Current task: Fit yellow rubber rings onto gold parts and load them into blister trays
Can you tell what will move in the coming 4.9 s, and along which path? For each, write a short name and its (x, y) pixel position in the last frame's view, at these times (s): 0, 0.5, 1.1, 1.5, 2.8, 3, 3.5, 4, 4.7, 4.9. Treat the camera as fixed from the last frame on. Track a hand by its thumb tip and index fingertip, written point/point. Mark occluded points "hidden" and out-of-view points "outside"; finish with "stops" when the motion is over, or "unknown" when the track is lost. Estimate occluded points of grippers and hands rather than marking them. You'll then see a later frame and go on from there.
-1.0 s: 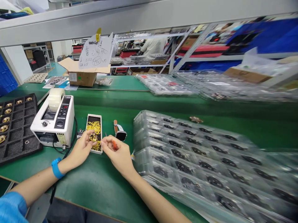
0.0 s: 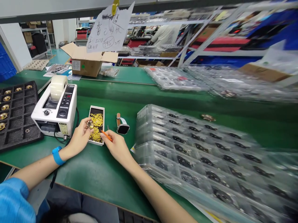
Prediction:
orange plastic stick: (107, 136) (173, 106) (170, 108) (117, 125) (108, 133) (108, 151) (111, 144) stops
gold watch case: (90, 125) (89, 123) (93, 126) (98, 129) (97, 133) (90, 132) (98, 136) stops
left hand: (91, 129)/(92, 119) (90, 126)/(93, 119) (92, 130)/(95, 120) (101, 132)/(102, 121) (97, 134)/(101, 135) (96, 132)/(95, 132) (105, 134)/(98, 131) (105, 137)/(103, 130) (100, 139)/(103, 131) (101, 138)/(104, 131)
right hand: (102, 135)/(104, 139) (169, 112)/(167, 113) (161, 109)/(165, 114) (102, 128)/(103, 132) (102, 132)/(102, 133) (101, 139)/(98, 136) (104, 133)/(102, 132) (104, 135)/(101, 134) stops

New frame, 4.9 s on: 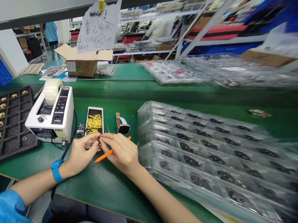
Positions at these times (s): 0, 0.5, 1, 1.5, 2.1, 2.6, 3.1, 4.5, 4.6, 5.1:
orange plastic stick: (112, 151) (111, 151) (118, 153) (114, 151) (114, 143) (111, 148) (112, 150) (109, 141) stops
left hand: (99, 143)/(102, 135) (100, 143)/(103, 136) (100, 138)/(95, 137) (101, 140)/(97, 139) (98, 137)/(95, 145) (95, 143)/(97, 135) (94, 144)/(95, 147) (99, 135)/(94, 140) (97, 135)/(92, 141) (96, 135)/(92, 142)
right hand: (103, 141)/(99, 141) (103, 141)/(99, 141) (105, 139)/(104, 135) (101, 141)/(101, 145) (100, 136)/(107, 150) (96, 141)/(101, 148) (98, 141)/(103, 149) (103, 138)/(103, 142) stops

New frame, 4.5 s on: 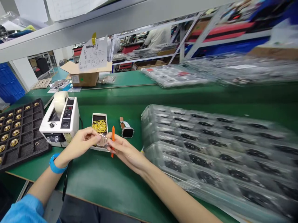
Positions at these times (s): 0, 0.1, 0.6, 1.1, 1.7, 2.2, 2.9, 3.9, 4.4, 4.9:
orange plastic stick: (113, 142) (112, 142) (112, 142) (112, 143) (112, 148) (112, 106) (139, 121) (121, 157) (117, 156) (137, 147)
gold watch case: (102, 141) (102, 141) (101, 142) (101, 142) (100, 153) (114, 135) (135, 107) stops
gold watch case: (14, 142) (14, 142) (14, 142) (14, 142) (14, 142) (12, 145) (94, 139) (96, 136) (99, 138) (98, 140)
round watch case back: (102, 141) (102, 141) (102, 142) (102, 143) (102, 153) hidden hidden hidden hidden hidden
left hand: (103, 136)/(99, 141) (101, 136)/(98, 142) (100, 136)/(97, 143) (100, 138)/(95, 143) (115, 164)/(116, 149) (19, 141)/(17, 145) (90, 133)/(90, 130) (97, 134)/(98, 128) (100, 138)/(101, 130) (102, 144)/(101, 135)
right hand: (106, 138)/(108, 143) (106, 139)/(107, 144) (106, 139)/(108, 144) (105, 140)/(106, 145) (105, 150)/(100, 149) (111, 106)/(112, 110) (133, 110)/(121, 124) (110, 150)/(101, 149) (111, 148)/(100, 145) (126, 139)/(119, 136)

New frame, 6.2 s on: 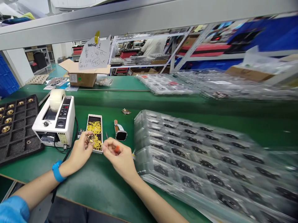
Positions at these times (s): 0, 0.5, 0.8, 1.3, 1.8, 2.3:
orange plastic stick: (116, 149) (106, 151) (172, 111) (175, 124) (111, 136) (111, 139)
gold watch case: (90, 139) (89, 141) (90, 141) (91, 140) (94, 142) (96, 142)
left hand: (92, 144)/(93, 134) (95, 137)/(90, 137) (94, 136)/(92, 138) (92, 142)/(93, 132) (97, 143)/(98, 132) (99, 146)/(100, 134)
right hand: (102, 145)/(102, 150) (106, 148)/(104, 152) (170, 118)/(162, 118) (166, 124)/(168, 129) (98, 138)/(99, 142) (99, 140)/(100, 143)

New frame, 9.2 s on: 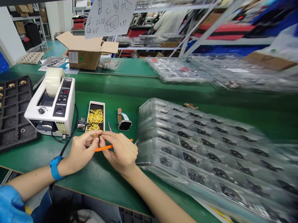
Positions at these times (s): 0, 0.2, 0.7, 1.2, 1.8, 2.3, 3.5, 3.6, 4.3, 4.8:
orange plastic stick: (111, 146) (111, 146) (119, 145) (114, 150) (113, 148) (116, 139) (125, 137) (123, 135) (121, 136) (117, 137)
gold watch case: (95, 138) (94, 136) (95, 138) (95, 137) (94, 136) (97, 133) (100, 132) (98, 134) (102, 134) (102, 136)
round watch case back: hidden hidden (95, 138) (95, 137) (94, 136) (97, 133) (99, 132) (98, 134) (101, 134) (102, 136)
left hand: (99, 139)/(103, 133) (100, 139)/(101, 135) (102, 136)/(96, 134) (102, 139)/(98, 137) (102, 136)/(97, 138) (98, 131)/(95, 136) (51, 128)/(52, 133) (57, 125)/(58, 130) (68, 132)/(67, 142) (99, 131)/(95, 139)
right hand: (102, 138)/(100, 138) (102, 137)/(99, 138) (107, 135)/(104, 136) (103, 139)/(102, 144) (101, 139)/(102, 146) (103, 131)/(107, 146) (104, 135)/(104, 139) (105, 135)/(104, 138) (111, 132)/(108, 137) (109, 134)/(108, 139)

